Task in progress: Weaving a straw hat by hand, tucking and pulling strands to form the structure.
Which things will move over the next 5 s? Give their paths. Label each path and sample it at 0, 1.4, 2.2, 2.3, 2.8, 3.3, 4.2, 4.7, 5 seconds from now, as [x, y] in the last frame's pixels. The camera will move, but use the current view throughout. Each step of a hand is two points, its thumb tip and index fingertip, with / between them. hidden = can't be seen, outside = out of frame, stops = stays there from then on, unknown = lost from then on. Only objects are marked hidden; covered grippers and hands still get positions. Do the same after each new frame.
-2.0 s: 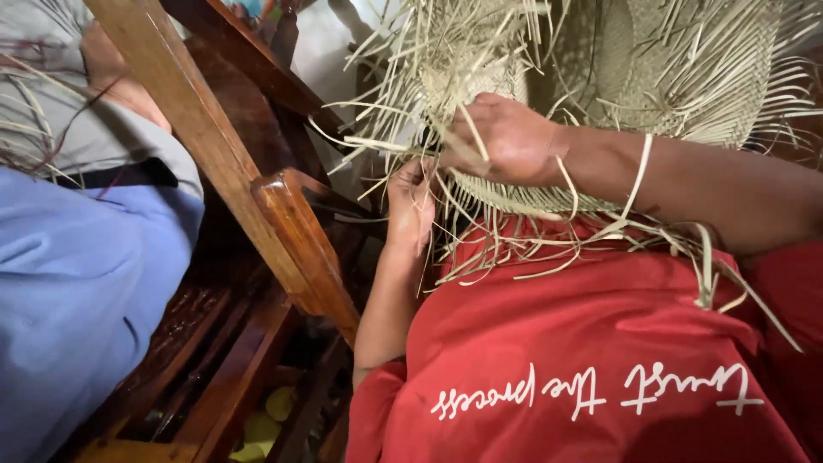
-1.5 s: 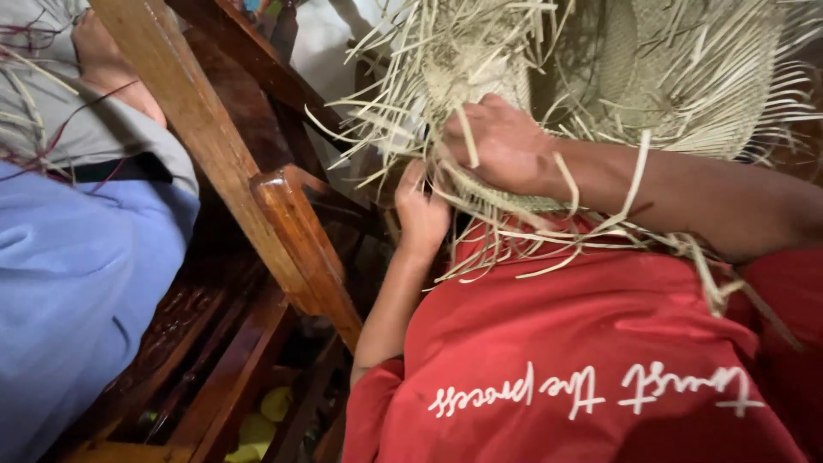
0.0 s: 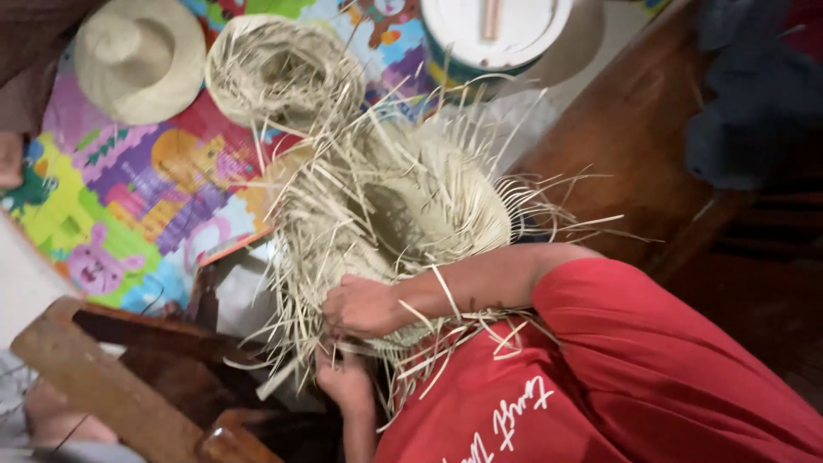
partly woven straw hat: [386, 231] [405, 249] [419, 254] [416, 254] [420, 251] [419, 253] [413, 256] stops
left hand: [348, 339]/[337, 329] [361, 336]/[361, 340] [366, 340]/[366, 341] [361, 339]/[361, 342] [363, 340]/[362, 334] [366, 337]/[357, 338] [348, 350]/[354, 353] stops
right hand: [340, 335]/[347, 338] [366, 331]/[361, 329] [353, 338]/[345, 335] [363, 337]/[356, 332] [366, 329]/[354, 337] [367, 323]/[366, 321] [369, 346]/[372, 349] [365, 348]/[377, 345] [366, 339]/[378, 331]

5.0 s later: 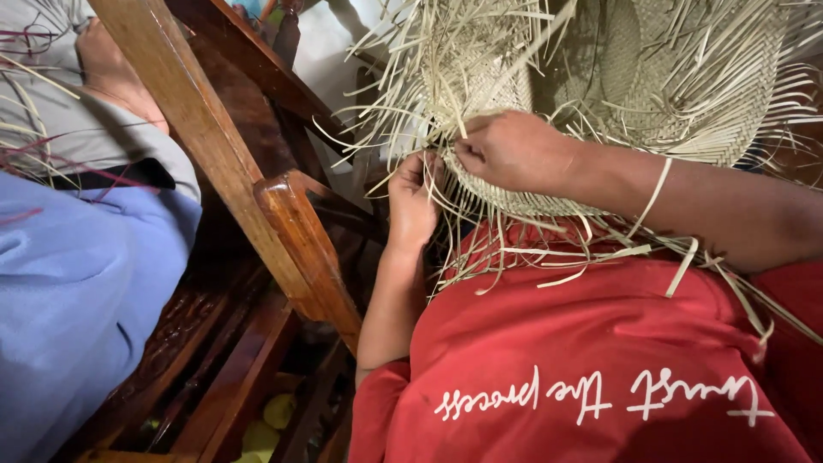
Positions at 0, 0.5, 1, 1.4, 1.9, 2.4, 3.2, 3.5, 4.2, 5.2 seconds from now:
left hand: [440, 159]/[443, 164] [442, 164]/[444, 166] [441, 159]/[439, 157] [448, 155]/[448, 154] [440, 151]/[442, 160] [446, 152]/[441, 150] [451, 155]/[449, 152] [444, 145]/[444, 157] [446, 146]/[446, 147] [451, 141]/[445, 133]
right hand: [465, 156]/[479, 154] [493, 135]/[474, 133] [459, 157]/[465, 148] [451, 154]/[445, 145] [463, 152]/[459, 152] [453, 153]/[450, 137] [451, 152]/[451, 144] [471, 154]/[465, 152] [460, 141]/[457, 133] [484, 193]/[478, 168]

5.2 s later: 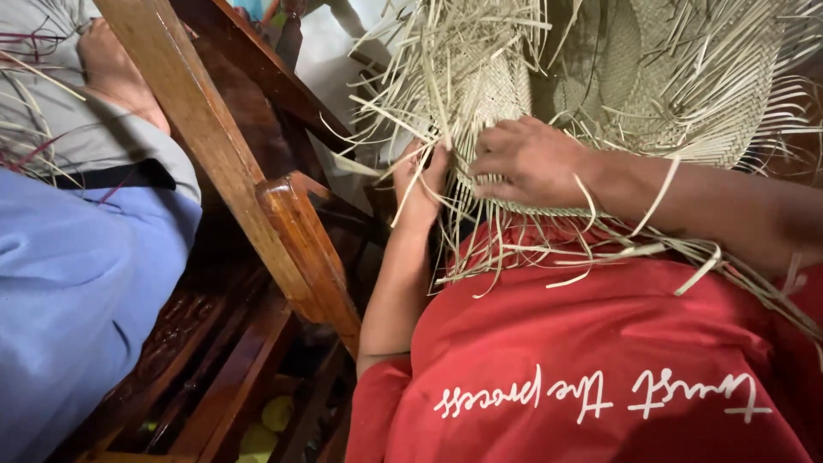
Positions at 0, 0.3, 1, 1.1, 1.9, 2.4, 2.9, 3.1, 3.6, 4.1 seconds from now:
left hand: [451, 145]/[444, 138] [457, 158]/[454, 155] [464, 151]/[462, 155] [464, 154]/[462, 157] [437, 167]/[441, 163] [465, 160]/[460, 167] [456, 166]/[449, 171] [449, 168]/[449, 173] [442, 163]/[448, 169] [447, 169]/[447, 172]
right hand: [482, 196]/[477, 171] [516, 205]/[491, 167] [498, 150]/[483, 148] [475, 156]/[460, 148] [473, 169]/[466, 149] [477, 145]/[472, 146] [467, 209]/[444, 208] [474, 228]/[446, 229] [462, 168]/[474, 174] [481, 121]/[498, 139]

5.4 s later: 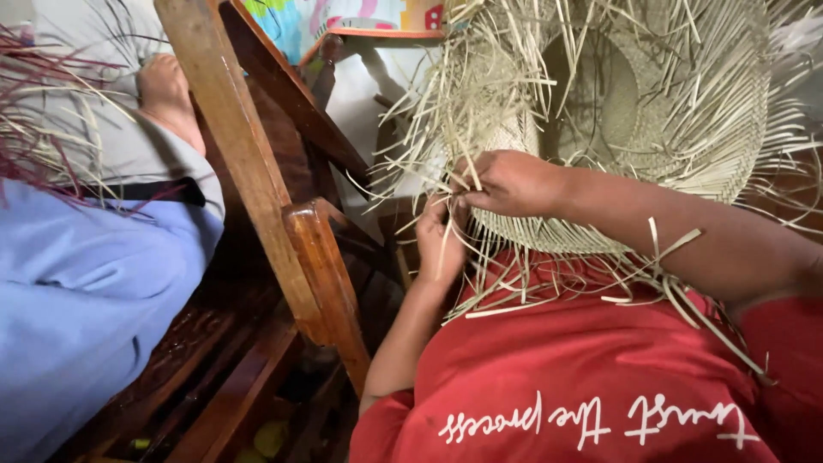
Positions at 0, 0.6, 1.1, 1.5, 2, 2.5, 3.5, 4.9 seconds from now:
partly woven straw hat: [594, 118] [591, 123] [590, 127] [587, 126] [599, 127] [594, 125] [591, 130] [596, 135]
left hand: [468, 202]/[469, 206] [465, 196]/[464, 202] [457, 193]/[457, 202] [459, 191]/[460, 200] [471, 198]/[470, 198] [476, 192]/[477, 197] [464, 185]/[466, 193] [453, 195]/[458, 207]
right hand: [464, 197]/[474, 197] [487, 203]/[469, 205] [468, 189]/[473, 183] [478, 196]/[480, 190] [457, 188]/[454, 184] [475, 189]/[469, 177] [511, 196]/[499, 194] [469, 205]/[482, 202]

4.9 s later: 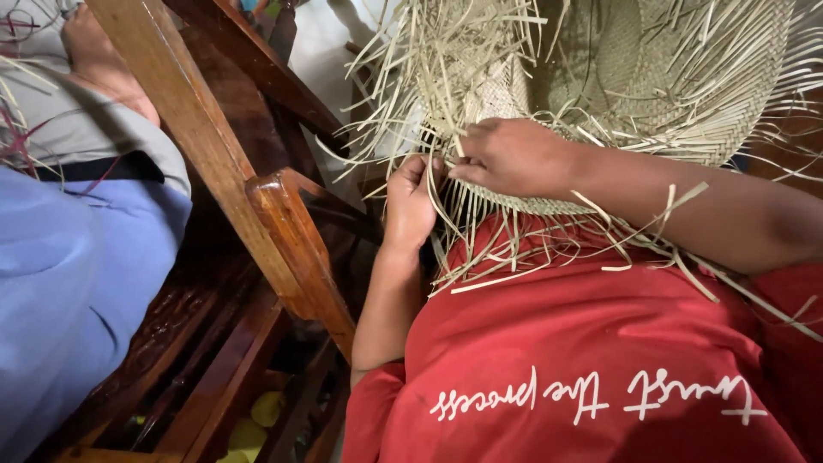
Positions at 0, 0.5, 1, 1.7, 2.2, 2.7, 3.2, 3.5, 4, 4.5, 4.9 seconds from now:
left hand: [438, 157]/[445, 170] [444, 163]/[446, 160] [442, 161]/[446, 164] [440, 162]/[447, 154] [449, 170]/[446, 161] [449, 159]/[450, 161] [444, 154]/[449, 161] [452, 170]/[446, 145] [438, 155]/[439, 147] [455, 167]/[446, 144] [449, 149]/[451, 142]
right hand: [457, 168]/[471, 163] [450, 131]/[471, 128] [455, 154]/[471, 147] [465, 145]/[471, 151] [442, 148]/[430, 145] [447, 150]/[451, 145] [473, 152]/[467, 150] [439, 157]/[431, 145] [465, 126]/[457, 124] [452, 133]/[453, 125] [436, 130]/[443, 141]

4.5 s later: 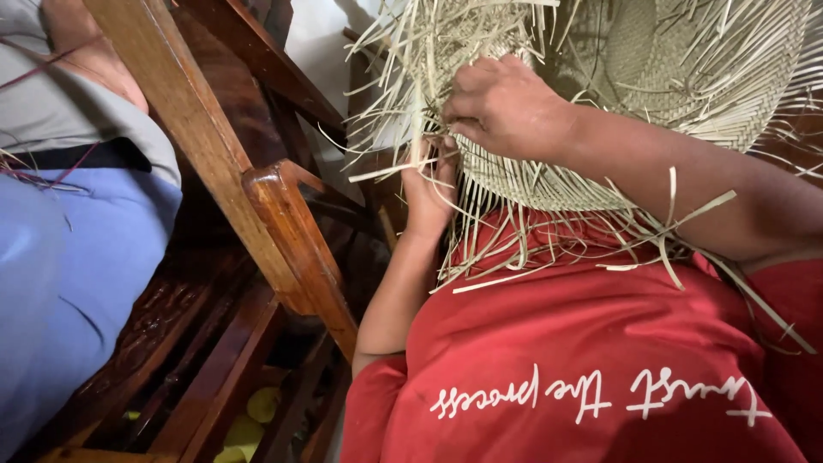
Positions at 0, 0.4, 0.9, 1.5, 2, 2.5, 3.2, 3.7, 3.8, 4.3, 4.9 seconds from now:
partly woven straw hat: [601, 77] [602, 82] [599, 80] [604, 81] [602, 76] [600, 76] [612, 64] [601, 75] stops
left hand: [456, 160]/[447, 137] [450, 143]/[452, 135] [449, 143]/[447, 140] [456, 145]/[451, 144] [457, 145]/[454, 152] [456, 147]/[449, 151] [448, 150]/[445, 156] [445, 158]/[448, 160] [442, 158]/[448, 157] stops
right hand: [454, 126]/[455, 117] [437, 122]/[444, 133] [473, 143]/[472, 153] [499, 131]/[491, 128] [467, 145]/[466, 134] [475, 124]/[470, 124] [477, 197]/[450, 198] [478, 132]/[458, 135] [471, 136]/[471, 147] [459, 133]/[479, 127] [472, 149]/[467, 138]

